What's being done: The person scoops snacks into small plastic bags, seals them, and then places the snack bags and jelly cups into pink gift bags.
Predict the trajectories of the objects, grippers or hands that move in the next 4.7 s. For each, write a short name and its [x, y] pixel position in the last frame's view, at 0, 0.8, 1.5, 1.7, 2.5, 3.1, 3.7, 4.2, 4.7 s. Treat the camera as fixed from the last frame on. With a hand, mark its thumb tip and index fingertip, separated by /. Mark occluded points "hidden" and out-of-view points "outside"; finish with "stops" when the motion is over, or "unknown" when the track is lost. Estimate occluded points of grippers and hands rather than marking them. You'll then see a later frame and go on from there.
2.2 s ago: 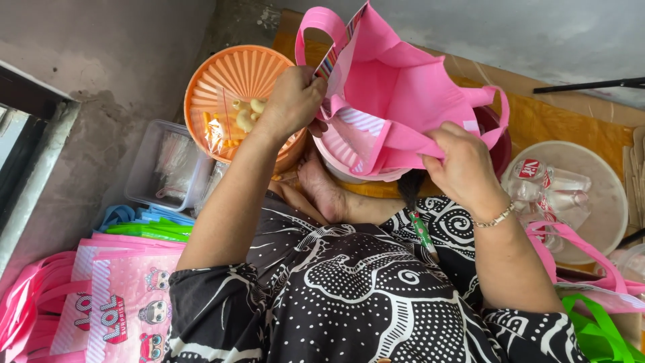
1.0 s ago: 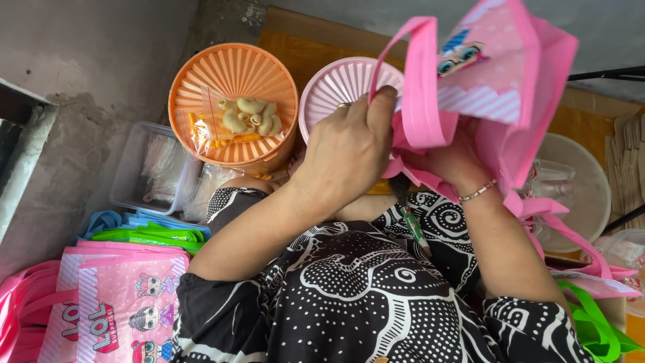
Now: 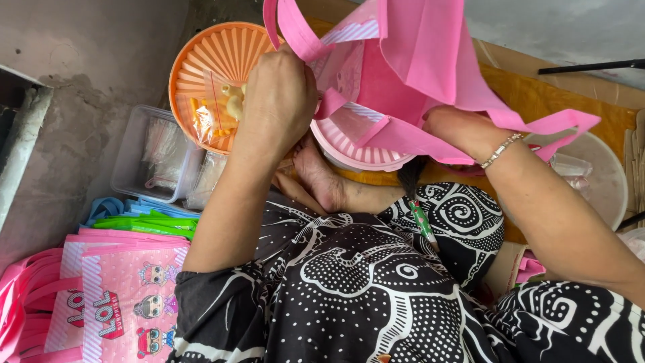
pink LOL gift bag: [403, 76] [433, 76] [436, 70] [441, 68] [436, 78] [425, 107] [407, 105] [399, 95] [399, 95]
clear packets of macaroni and orange stick snacks: [220, 111] [220, 111] [220, 111] [229, 98] [547, 209] [383, 140] [377, 125] [389, 96] [389, 96]
left hand: [299, 66]/[293, 74] [331, 83]/[356, 21] [357, 83]/[365, 93] [353, 88]/[352, 94] [346, 91]/[367, 82] [366, 144]/[359, 97] [345, 141]/[342, 79] [217, 145]/[195, 120] [182, 179]/[170, 174]
right hand: [416, 130]/[419, 132] [488, 113]/[503, 105] [231, 130]/[223, 70] [240, 116]/[235, 78] [588, 199]/[549, 161] [394, 150]/[401, 133] [375, 99]/[380, 79] [523, 197]/[516, 181] [421, 180]/[425, 174]

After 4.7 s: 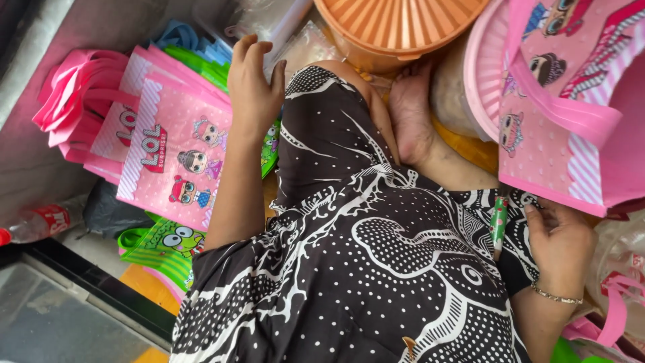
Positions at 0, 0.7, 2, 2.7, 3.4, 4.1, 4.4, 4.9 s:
small clear zip bag: hidden hidden [417, 132] [524, 259] [547, 250] [544, 260] [564, 256] [544, 245]
pale pink plastic rice spoon: hidden hidden hidden hidden outside outside outside [628, 138]
left hand: [282, 63]/[272, 48] [302, 3]/outside [382, 153]/[401, 126] [522, 278]/[545, 241] [544, 274]/[531, 251] [529, 286]/[541, 272] [545, 282]/[562, 257] [546, 253]/[549, 246]
right hand: [531, 209]/[538, 205] [513, 195]/[523, 193] [537, 206]/[541, 196] [547, 244]/[527, 261] [570, 256]/[582, 267] [553, 276]/[556, 284] [624, 308]/[641, 296] [613, 166]/[611, 164]

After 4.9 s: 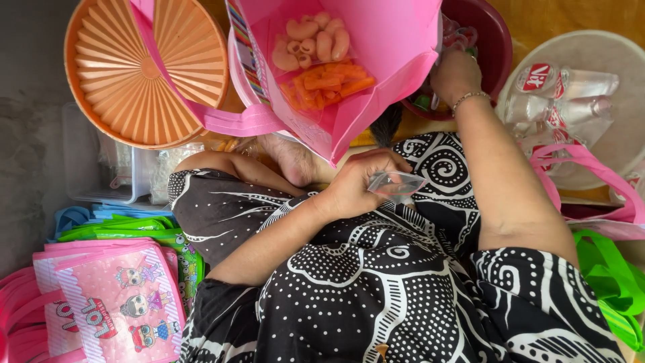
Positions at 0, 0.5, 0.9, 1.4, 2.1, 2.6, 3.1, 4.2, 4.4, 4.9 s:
small clear zip bag: [395, 186] [404, 174] [398, 173] [403, 166] [441, 109] [450, 115] [439, 128] [455, 76] [461, 85] [453, 83]
pale pink plastic rice spoon: [439, 40] [519, 48] [479, 87] [475, 93] [498, 67] [499, 73] [486, 91] [518, 85] [509, 89] [498, 88]
red jelly cup: hidden hidden hidden [463, 96] [481, 64] [476, 79] [464, 99] [496, 89] [484, 93] [469, 95]
red jelly cup: hidden hidden hidden hidden [496, 50] [490, 59] [474, 77] [508, 68] [497, 71] [484, 76]
left hand: [403, 189]/[396, 185] [410, 186]/[420, 164] [406, 182]/[411, 167] [414, 181]/[418, 150] [448, 122]/[442, 113] [468, 114]/[464, 111] [463, 121]/[463, 117] [448, 87]/[444, 72] [441, 92]/[455, 75] [456, 89]/[475, 68]
right hand: [446, 68]/[446, 66] [524, 59]/[534, 59] [492, 95]/[485, 94] [487, 98]/[485, 93] [516, 80]/[516, 73] [525, 84]/[521, 74] [513, 99]/[506, 87] [552, 93]/[545, 82] [541, 96]/[534, 87] [522, 88]/[519, 87]

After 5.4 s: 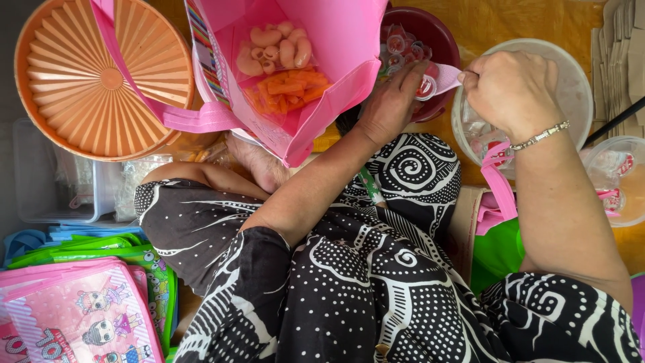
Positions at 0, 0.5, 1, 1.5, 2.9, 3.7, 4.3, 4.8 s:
small clear zip bag: [415, 86] [411, 82] [420, 81] [418, 91] [384, 103] [389, 97] [386, 99] [389, 102]
pale pink plastic rice spoon: [446, 79] [453, 68] [468, 39] [422, 49] [430, 77] [446, 62] [429, 67] [441, 59]
red jelly cup: [430, 72] [420, 66] [423, 79] [421, 92] hidden hidden hidden hidden
left hand: [412, 98]/[428, 62] [403, 91]/[417, 73] [418, 92]/[425, 79] [425, 107]/[409, 54] [396, 110]/[393, 92] [401, 108]/[393, 98] [395, 110]/[389, 92] [396, 114]/[393, 97]
right hand: [469, 73]/[473, 84] [469, 73]/[483, 88] [460, 63]/[468, 49] [420, 93]/[423, 73] [445, 89]/[442, 84] [460, 82]/[460, 73] [448, 84]/[443, 76] [455, 81]/[455, 74]

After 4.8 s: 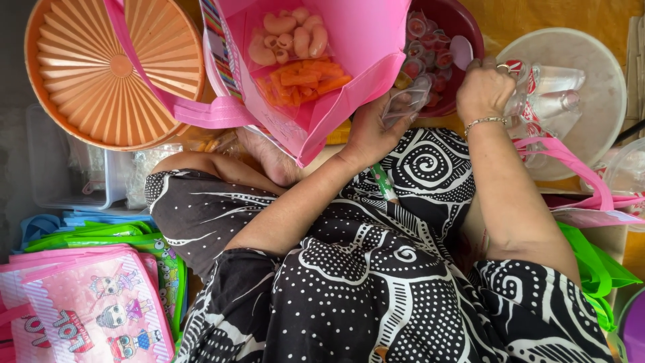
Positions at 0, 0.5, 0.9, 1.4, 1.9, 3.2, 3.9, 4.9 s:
small clear zip bag: [406, 103] [405, 102] [405, 100] [412, 91] [416, 96] [424, 121] [407, 133] [402, 131]
pale pink plastic rice spoon: [463, 54] [457, 61] [453, 62] [483, 63] [462, 111] [516, 70] [437, 60] [432, 76]
green jelly cup: hidden [440, 52] [439, 44] [457, 48] [427, 107] hidden hidden hidden
left hand: [413, 116]/[411, 98] [411, 117]/[411, 99] [415, 115]/[410, 96] [419, 105]/[408, 79] [409, 113]/[401, 78] [430, 141]/[429, 126] [412, 144]/[414, 126] [397, 145]/[410, 118]
right hand: [476, 79]/[476, 71] [471, 76]/[472, 68] [472, 81]/[473, 70] [522, 78]/[516, 61] [507, 115]/[492, 100] [549, 87]/[548, 70] [463, 75]/[455, 65] [450, 86]/[448, 78]

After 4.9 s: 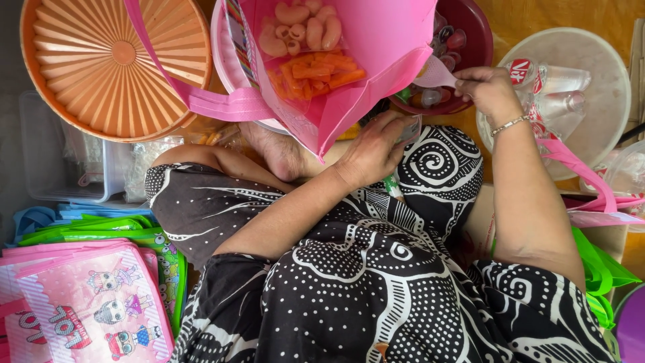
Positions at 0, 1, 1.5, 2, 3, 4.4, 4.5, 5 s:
small clear zip bag: [409, 131] [424, 125] [427, 120] [428, 130] [360, 178] [351, 187] stops
pale pink plastic rice spoon: [437, 75] [469, 126] [491, 91] [451, 55] [428, 85] stops
green jelly cup: hidden hidden hidden [425, 131] [356, 184] [349, 198] stops
orange jelly cup: hidden [440, 127] [424, 124] [419, 141] hidden [329, 199] [330, 202] [332, 205]
left hand: [403, 145]/[417, 118] [419, 139]/[425, 120] [438, 132]/[428, 106] [437, 149]/[437, 110] [348, 183]/[352, 170] [328, 177]/[344, 181] [324, 170]/[348, 175] [323, 170]/[338, 175]
right hand: [456, 86]/[453, 77] [504, 130]/[496, 121] [525, 112]/[526, 101] [459, 86]/[463, 77] [385, 175]/[390, 156] [374, 174]/[393, 176] [379, 169]/[400, 177] [387, 166]/[384, 167]

